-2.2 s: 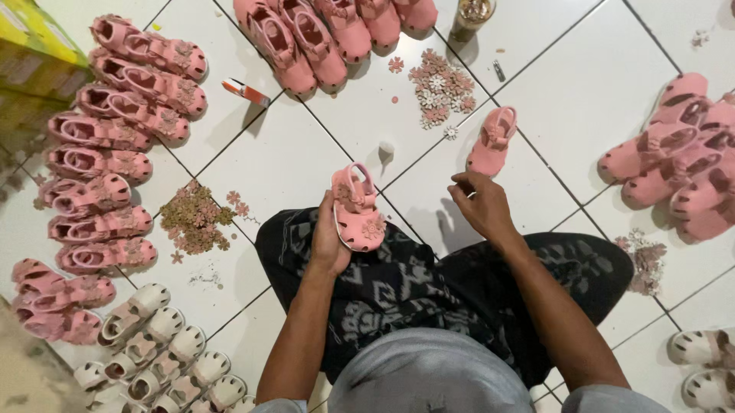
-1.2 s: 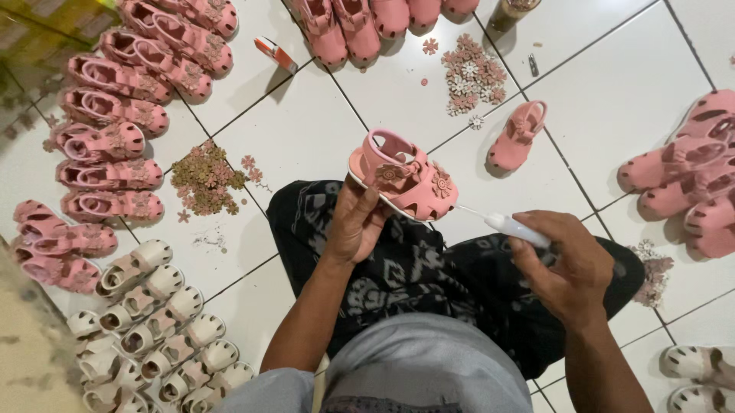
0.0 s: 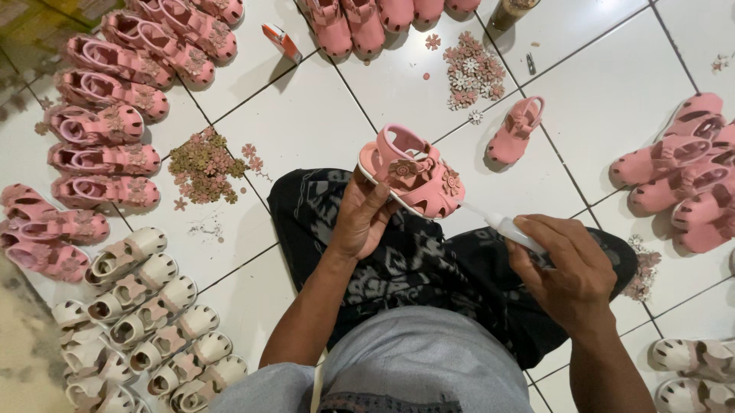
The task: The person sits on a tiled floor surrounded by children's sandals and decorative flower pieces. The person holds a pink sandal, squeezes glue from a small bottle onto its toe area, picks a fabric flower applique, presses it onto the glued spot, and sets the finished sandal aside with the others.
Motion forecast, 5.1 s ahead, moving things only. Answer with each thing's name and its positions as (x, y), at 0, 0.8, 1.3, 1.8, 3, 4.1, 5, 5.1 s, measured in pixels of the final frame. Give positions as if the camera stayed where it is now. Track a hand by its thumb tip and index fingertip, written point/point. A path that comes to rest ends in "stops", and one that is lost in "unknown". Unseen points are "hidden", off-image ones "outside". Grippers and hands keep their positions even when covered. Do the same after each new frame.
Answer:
pink sandal with flower decorations: (412, 174) (411, 174) (410, 174) (409, 172) (338, 159) (498, 207) (532, 214) (540, 217)
small white glue bottle: (517, 234) (511, 237) (514, 237) (509, 232) (418, 126) (410, 132) stops
left hand: (384, 184)/(384, 149) (384, 184)/(383, 148) (381, 184)/(381, 150) (380, 182)/(380, 147) (310, 170)/(319, 144) (494, 201)/(486, 182) (521, 205)/(522, 190) (529, 208)/(530, 189)
right hand: (511, 237)/(523, 220) (505, 238)/(516, 221) (502, 237)/(515, 218) (500, 234)/(511, 216) (427, 118)/(440, 103) outside outside outside

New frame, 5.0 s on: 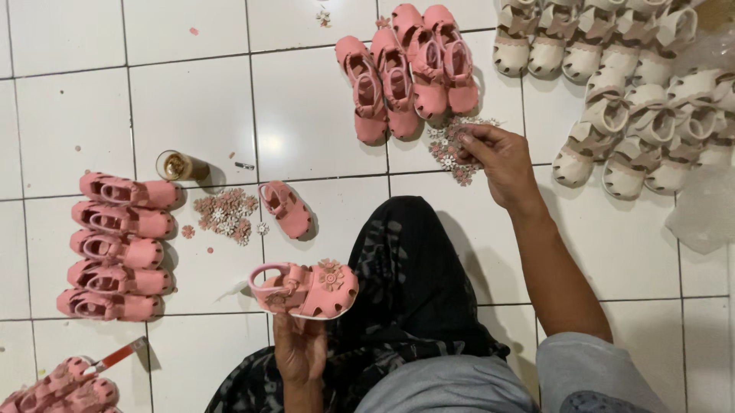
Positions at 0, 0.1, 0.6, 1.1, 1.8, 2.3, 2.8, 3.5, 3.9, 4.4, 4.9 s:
pink sandal with flower decorations: (305, 290) (306, 292) (280, 309) (263, 330) (261, 337) (267, 341) (269, 349) (257, 343) (249, 349) (257, 345) (266, 341)
small fabric flower applique: (458, 135) (440, 144) (343, 277) (301, 325) (305, 318) (296, 357) (287, 356) (275, 354) (258, 369) (270, 363) (281, 353)
left hand: (278, 311)/(286, 284) (277, 315)/(282, 283) (258, 339)/(259, 302) (251, 359)/(246, 321) (256, 364)/(246, 322) (236, 347)/(256, 306) (249, 340)/(265, 304) (224, 337)/(261, 309) (216, 342)/(251, 315) (224, 340)/(260, 314) (235, 335)/(272, 313)
right hand: (465, 139)/(461, 130) (451, 153)/(446, 142) (351, 274)/(347, 266) (305, 324)/(310, 319) (305, 323)/(319, 323) (297, 345)/(278, 323) (283, 383)/(287, 368) (268, 363)/(248, 339) (269, 379)/(250, 366) (280, 367)/(274, 356) (293, 353)/(291, 343)

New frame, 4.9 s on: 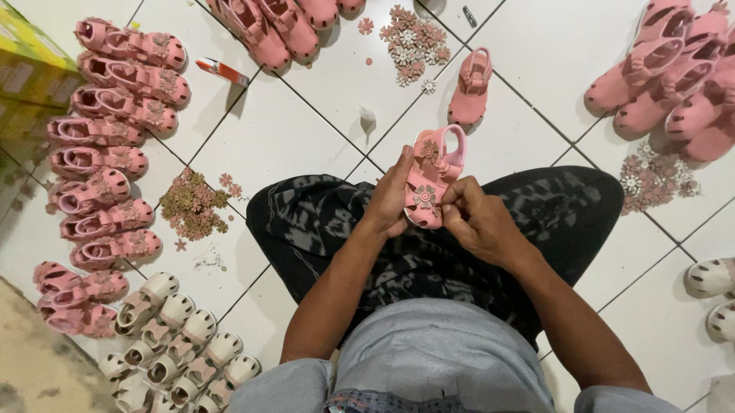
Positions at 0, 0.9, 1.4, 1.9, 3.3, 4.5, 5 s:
pink sandal with flower decorations: (434, 177) (424, 184) (518, 110) outside stops
glass of coffee: outside outside outside outside outside outside (681, 369)
left hand: (407, 147)/(444, 159) (407, 165)/(427, 165) (432, 179)/(423, 144) (422, 192)/(419, 149) (418, 191)/(416, 147) (448, 205)/(448, 152) (426, 190)/(420, 169)
right hand: (447, 206)/(453, 197) (444, 202)/(453, 174) (548, 101)/(560, 93) outside outside (734, 379)/outside unknown

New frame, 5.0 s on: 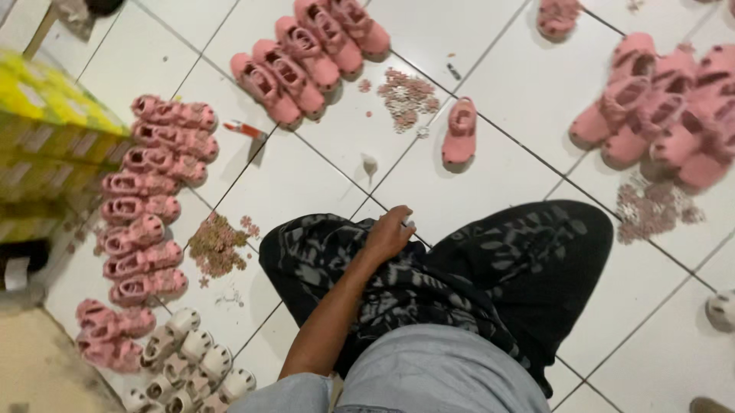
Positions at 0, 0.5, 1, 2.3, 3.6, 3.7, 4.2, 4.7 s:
plain pink sandal: (459, 133) (459, 133) (459, 133) (385, 210) (407, 189) (410, 190) (415, 182) (416, 183)
left hand: (418, 223)/(412, 204) (344, 212)/(359, 218) (343, 234)/(388, 235) (338, 195)/(370, 183) (382, 183)/(387, 198) (384, 183)/(390, 197) (387, 181)/(393, 200) (375, 174)/(387, 192)

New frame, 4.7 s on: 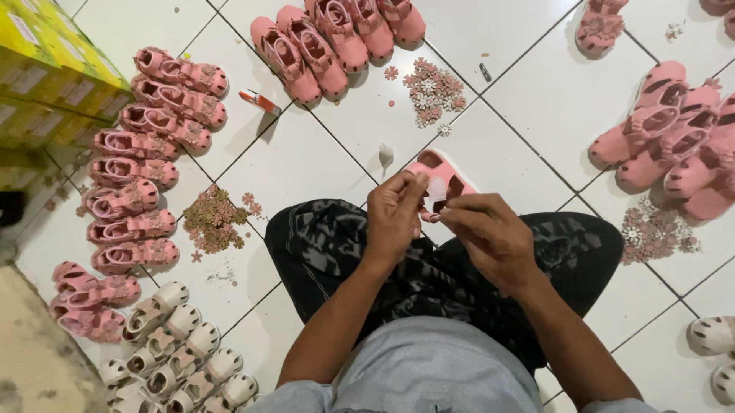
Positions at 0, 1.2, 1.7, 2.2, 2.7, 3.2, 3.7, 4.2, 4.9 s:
plain pink sandal: (442, 184) (439, 227) (405, 276) (377, 301) (348, 255) (318, 197) (362, 181) (377, 186) (375, 189)
small white glue bottle: (386, 155) (386, 155) (386, 155) (386, 155) (386, 155) (392, 150) (479, 202) (478, 240) (470, 241)
left hand: (420, 174)/(428, 194) (440, 210)/(435, 211) (412, 282)/(411, 274) (376, 310)/(384, 294) (330, 223)/(363, 223) (291, 183)/(330, 174) (329, 167)/(377, 162) (341, 175)/(381, 164) (339, 178)/(376, 165)
right hand: (447, 224)/(445, 213) (448, 223)/(455, 206) (426, 279)/(421, 255) (402, 299)/(405, 287) (365, 260)/(359, 244) (371, 148)/(377, 137) (458, 205)/(458, 190) (454, 246)/(459, 228) (442, 244)/(444, 231)

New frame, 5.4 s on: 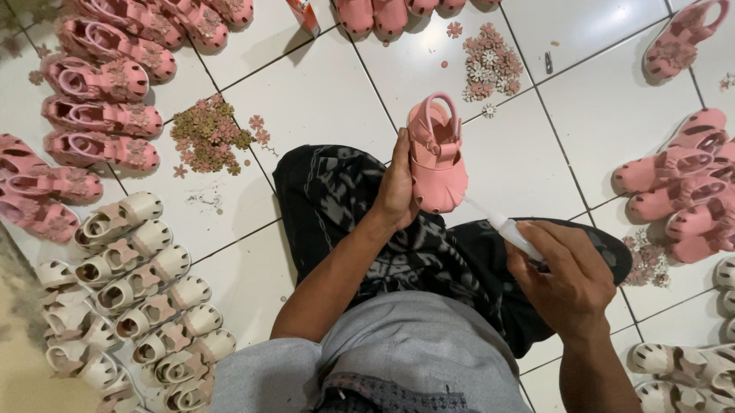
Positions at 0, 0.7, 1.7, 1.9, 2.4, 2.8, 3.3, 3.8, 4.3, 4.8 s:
plain pink sandal: (438, 156) (438, 157) (439, 158) (437, 157) (439, 159) (438, 158) (382, 153) (387, 141) (422, 154) (427, 161)
small white glue bottle: (516, 235) (515, 235) (513, 233) (515, 236) (513, 233) (520, 233) (476, 158) (453, 107) (451, 117) (451, 117)
left hand: (401, 132)/(441, 127) (402, 133)/(442, 128) (404, 135)/(443, 130) (403, 134)/(441, 131) (403, 135)/(442, 131) (402, 134)/(441, 133) (350, 128)/(393, 124) (355, 116)/(396, 116) (393, 127)/(432, 132) (395, 136)/(437, 141)
right hand: (514, 234)/(525, 223) (515, 233)/(524, 223) (512, 231)/(523, 219) (512, 236)/(524, 224) (509, 234)/(521, 220) (508, 233)/(524, 219) (467, 159)/(475, 148) (448, 109)/(455, 97) (449, 196)/(450, 192) (446, 206)/(448, 202)

